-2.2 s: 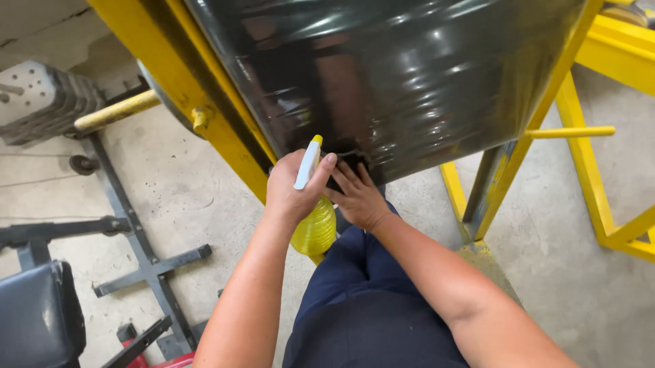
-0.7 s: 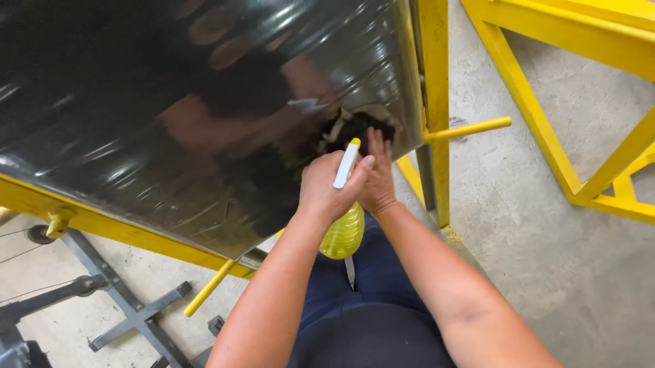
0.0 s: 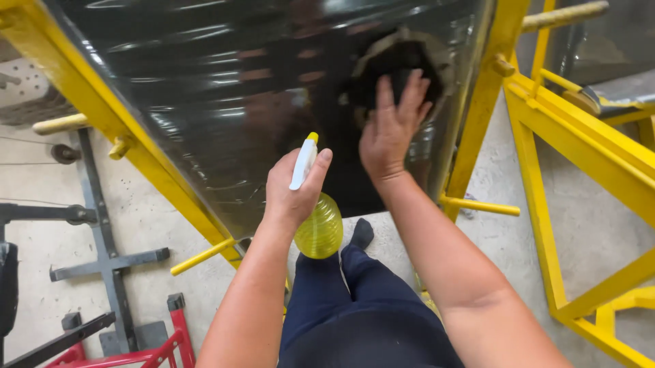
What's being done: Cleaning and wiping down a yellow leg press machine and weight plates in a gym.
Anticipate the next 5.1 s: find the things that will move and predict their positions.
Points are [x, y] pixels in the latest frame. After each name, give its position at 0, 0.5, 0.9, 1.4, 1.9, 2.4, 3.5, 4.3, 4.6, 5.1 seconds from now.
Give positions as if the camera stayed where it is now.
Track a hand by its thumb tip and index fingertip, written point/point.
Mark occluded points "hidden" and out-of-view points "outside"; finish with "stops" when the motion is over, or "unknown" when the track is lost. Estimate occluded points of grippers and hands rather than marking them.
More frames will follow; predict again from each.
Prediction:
yellow spray bottle: [316, 211] [214, 215] [130, 197] [123, 171] [203, 152] [289, 144] [437, 221] [482, 178] [534, 126] [556, 100]
black cleaning cloth: [397, 72] [278, 103] [73, 29] outside outside [362, 81] [453, 188] [466, 156] [541, 67] [567, 29]
left hand: [326, 154]/[313, 171] [212, 155]/[211, 170] [114, 132]/[123, 149] [118, 104]/[129, 120] [223, 83]/[221, 102] [330, 84]/[321, 91] [487, 200]/[469, 202] [503, 141]/[490, 147] [549, 97]/[534, 95] [561, 70]/[543, 69]
right hand: [371, 118]/[376, 84] [272, 145]/[258, 114] [107, 81]/[59, 55] outside [340, 49]/[330, 16] [346, 126]/[342, 95] [440, 208]/[438, 193] [464, 179]/[473, 151] [534, 96]/[556, 68] [574, 43]/[567, 26]

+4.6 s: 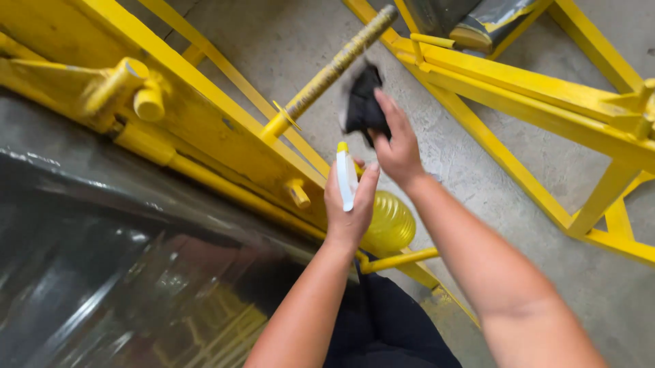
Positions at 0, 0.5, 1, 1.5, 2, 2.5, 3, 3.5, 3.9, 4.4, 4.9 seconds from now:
yellow spray bottle: [377, 212] [397, 139] [402, 138] [406, 198] [651, 303] outside outside outside outside outside outside
black cleaning cloth: [363, 102] [373, 27] [385, 7] [346, 110] outside outside outside outside outside outside outside
left hand: [374, 169]/[361, 167] [384, 101]/[367, 102] [390, 95]/[379, 98] [408, 148]/[403, 145] outside outside outside outside outside outside outside
right hand: [378, 134]/[378, 98] [392, 37]/[370, 26] [396, 32]/[390, 1] [359, 124]/[338, 108] outside outside outside outside outside outside outside

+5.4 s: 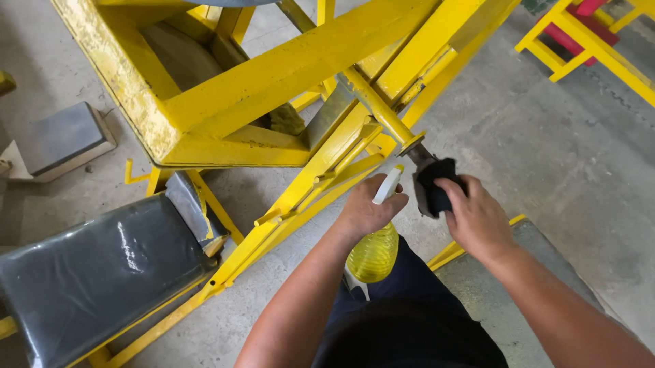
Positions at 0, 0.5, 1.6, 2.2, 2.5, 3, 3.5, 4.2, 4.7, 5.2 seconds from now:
yellow spray bottle: [374, 239] [365, 235] [375, 241] [413, 251] [368, 215] [305, 197] [288, 194] [355, 169] [344, 179] [339, 170]
black cleaning cloth: [437, 186] [411, 186] [448, 197] [607, 330] [543, 203] [344, 99] [324, 94] [466, 48] [422, 89] [440, 49]
left hand: [403, 199]/[396, 193] [394, 194]/[389, 187] [424, 219]/[426, 202] [468, 240]/[463, 228] [411, 187]/[405, 180] [334, 165]/[330, 158] [314, 157]/[308, 152] [398, 124]/[387, 115] [392, 136]/[380, 124] [381, 125]/[368, 115]
right hand: [448, 214]/[440, 179] [427, 212]/[418, 184] [449, 223]/[451, 186] [600, 355]/[638, 312] [520, 218]/[574, 199] [355, 133]/[351, 97] [325, 107]/[315, 84] [451, 86]/[453, 50] [430, 100]/[419, 80] [437, 74]/[429, 59]

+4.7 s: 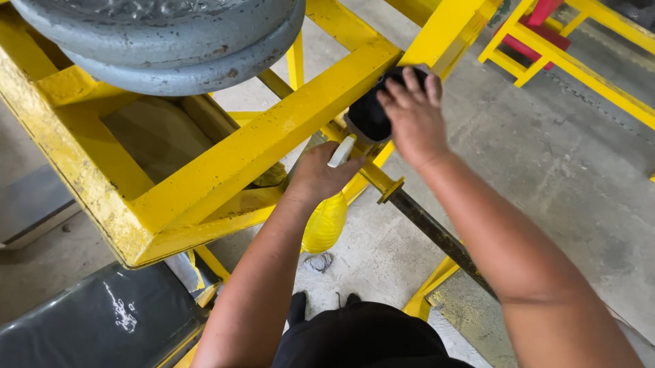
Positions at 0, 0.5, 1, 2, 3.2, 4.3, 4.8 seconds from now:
yellow spray bottle: [325, 212] [318, 204] [345, 163] [427, 83] [395, 54] [373, 119] [363, 148]
black cleaning cloth: [381, 107] [389, 68] [394, 27] [478, 7] outside outside [395, 130]
left hand: [363, 161]/[349, 149] [351, 152]/[335, 144] [382, 106]/[362, 102] [499, 18]/outside outside [439, 62]/[422, 62] [416, 103]/[406, 100]
right hand: [391, 116]/[376, 100] [392, 91]/[381, 78] [399, 61]/[385, 41] [454, 50]/[461, 7] outside outside [387, 138]/[411, 109]

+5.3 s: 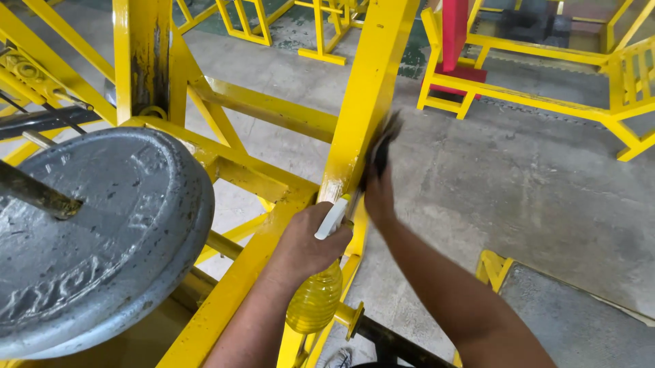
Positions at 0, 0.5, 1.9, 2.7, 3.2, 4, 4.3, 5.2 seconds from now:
yellow spray bottle: [316, 283] [312, 293] outside outside outside outside outside outside
black cleaning cloth: [380, 151] [376, 76] [112, 284] [194, 175] outside [113, 319] [193, 334] [219, 282]
left hand: [345, 228]/[340, 225] [339, 245]/[331, 241] [131, 348]/[118, 359] outside outside outside outside outside
right hand: [372, 167]/[381, 146] [375, 120]/[362, 84] [132, 297]/[101, 284] [213, 187]/[189, 163] outside [152, 333]/[121, 318] [203, 350]/[193, 328] [224, 292]/[206, 283]

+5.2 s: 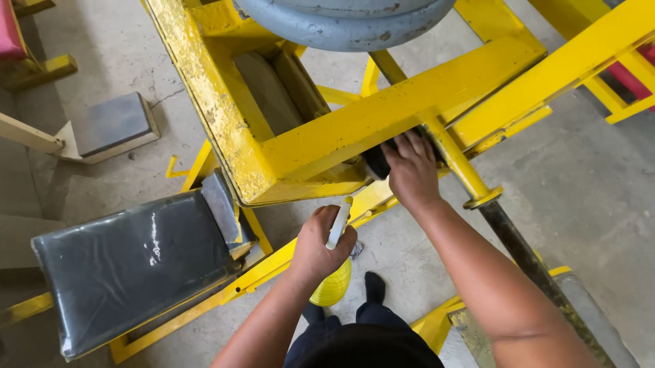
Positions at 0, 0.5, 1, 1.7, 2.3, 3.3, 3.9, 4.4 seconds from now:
yellow spray bottle: [332, 272] [351, 266] [362, 272] [421, 261] [413, 241] [360, 249] [355, 249] [322, 282]
black cleaning cloth: [394, 153] [399, 143] [397, 181] [391, 186] [359, 165] [343, 217] [323, 231] [278, 271]
left hand: [350, 231]/[344, 220] [368, 223]/[358, 218] [371, 231]/[362, 227] [407, 221]/[401, 225] [395, 209]/[392, 214] [339, 233]/[336, 235] [333, 236]/[330, 240] [302, 276]/[301, 280]
right hand: [393, 165]/[382, 146] [393, 157]/[387, 139] [405, 193]/[393, 184] [394, 195]/[393, 190] [375, 163]/[359, 164] [343, 206]/[344, 216] [329, 221]/[324, 232] [290, 267]/[284, 274]

